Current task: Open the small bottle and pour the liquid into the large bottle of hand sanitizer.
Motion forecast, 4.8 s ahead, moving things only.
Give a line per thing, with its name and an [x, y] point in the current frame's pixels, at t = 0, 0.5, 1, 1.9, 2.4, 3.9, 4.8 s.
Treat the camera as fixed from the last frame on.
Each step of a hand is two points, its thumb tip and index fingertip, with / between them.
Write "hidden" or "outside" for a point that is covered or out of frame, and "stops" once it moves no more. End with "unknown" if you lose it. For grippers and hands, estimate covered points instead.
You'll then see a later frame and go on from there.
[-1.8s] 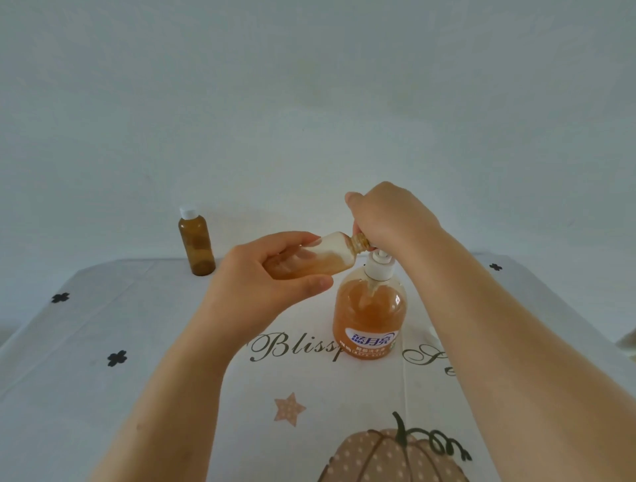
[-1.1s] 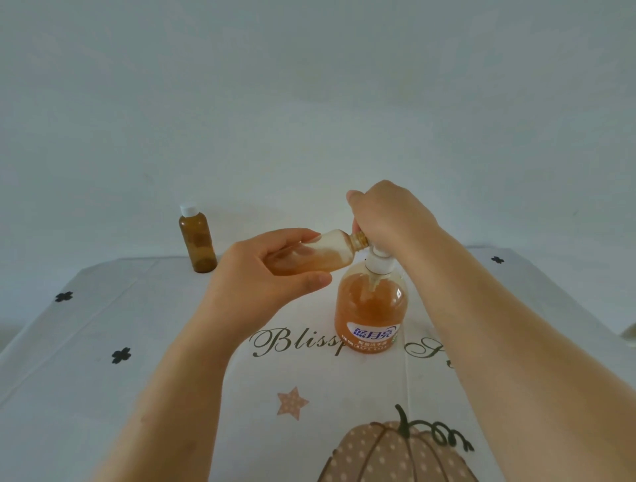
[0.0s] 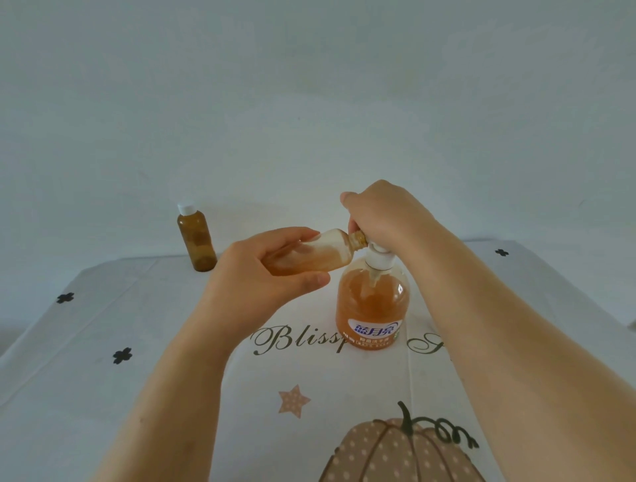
right hand: [351, 197]/[350, 227] [360, 195]/[352, 222] [359, 199]/[353, 226] [362, 189]/[357, 216] [359, 198]/[356, 225] [355, 191]/[355, 215] [347, 197]/[350, 224]

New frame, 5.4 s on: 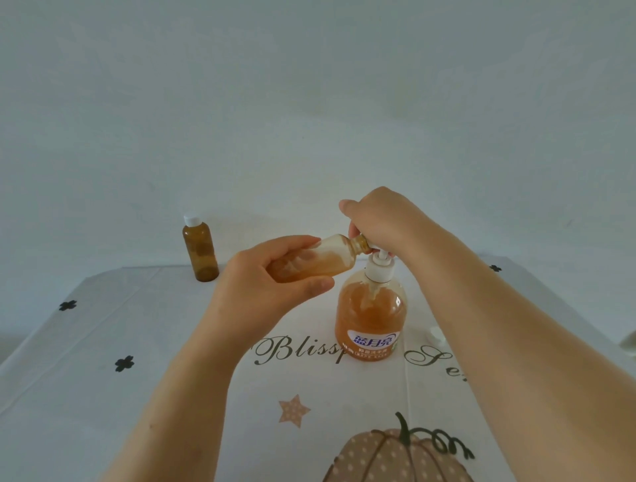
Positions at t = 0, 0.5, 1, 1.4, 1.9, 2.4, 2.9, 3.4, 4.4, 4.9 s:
left hand: [334, 280]/[323, 239] [333, 289]/[325, 251] [335, 282]/[324, 240] [336, 283]/[327, 242] [334, 289]/[326, 248] [334, 280]/[326, 235] [332, 288]/[324, 247] [333, 283]/[325, 240] [332, 288]/[326, 249] [335, 280]/[326, 238]
right hand: [349, 205]/[350, 235] [346, 190]/[350, 237] [349, 187]/[356, 225] [340, 189]/[350, 237] [343, 189]/[348, 239] [347, 183]/[353, 231] [338, 194]/[349, 241] [342, 191]/[352, 234] [340, 195]/[347, 239] [348, 185]/[352, 229]

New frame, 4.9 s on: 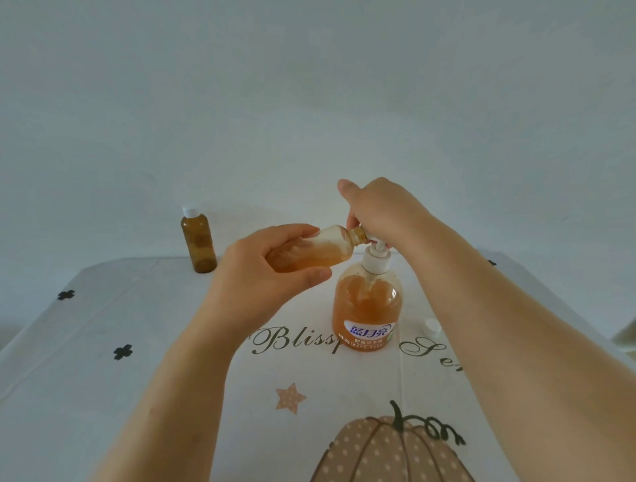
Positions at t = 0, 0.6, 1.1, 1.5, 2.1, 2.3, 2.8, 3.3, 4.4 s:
left hand: [332, 270]/[324, 228] [330, 277]/[323, 239] [333, 275]/[326, 234] [332, 271]/[323, 229] [331, 279]/[323, 239] [330, 278]/[323, 238] [331, 273]/[322, 232] [334, 278]/[324, 241] [334, 277]/[325, 236]
right hand: [346, 178]/[350, 222] [346, 189]/[350, 229] [343, 189]/[350, 229] [341, 186]/[349, 227] [342, 191]/[348, 232] [342, 194]/[348, 232] [340, 192]/[348, 228] [348, 204]/[350, 233] [344, 199]/[349, 230]

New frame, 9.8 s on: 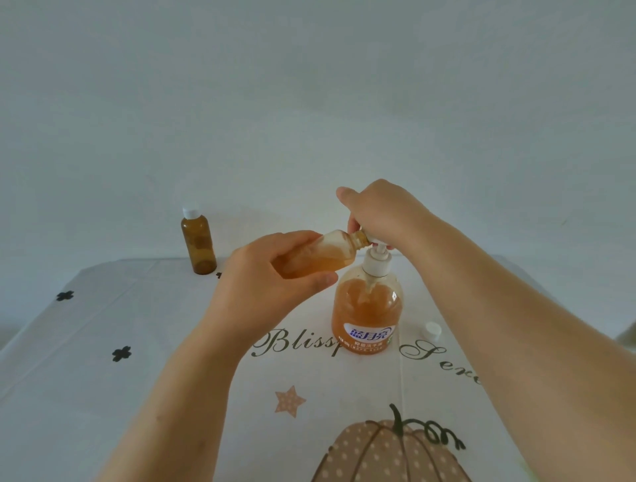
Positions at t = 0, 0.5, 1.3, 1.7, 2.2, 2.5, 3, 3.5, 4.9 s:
left hand: [336, 275]/[324, 232] [335, 280]/[328, 244] [339, 276]/[330, 236] [337, 281]/[331, 247] [336, 279]/[331, 244] [339, 274]/[326, 232] [336, 280]/[329, 250] [339, 276]/[332, 239] [338, 274]/[331, 243]
right hand: [343, 186]/[349, 226] [344, 200]/[348, 234] [346, 192]/[350, 229] [347, 198]/[350, 235] [345, 201]/[351, 234] [344, 195]/[350, 230] [336, 208]/[347, 236] [344, 200]/[352, 229] [342, 193]/[350, 230]

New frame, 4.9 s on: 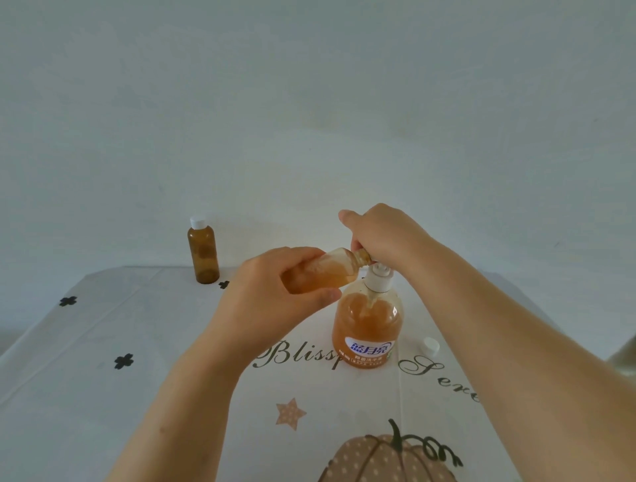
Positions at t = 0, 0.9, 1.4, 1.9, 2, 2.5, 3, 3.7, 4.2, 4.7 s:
right hand: [346, 209]/[353, 245] [349, 209]/[354, 243] [346, 217]/[350, 247] [346, 224]/[349, 249] [348, 223]/[351, 246] [344, 215]/[351, 244] [344, 215]/[347, 251] [341, 206]/[350, 243] [342, 214]/[349, 252] [349, 198]/[355, 238]

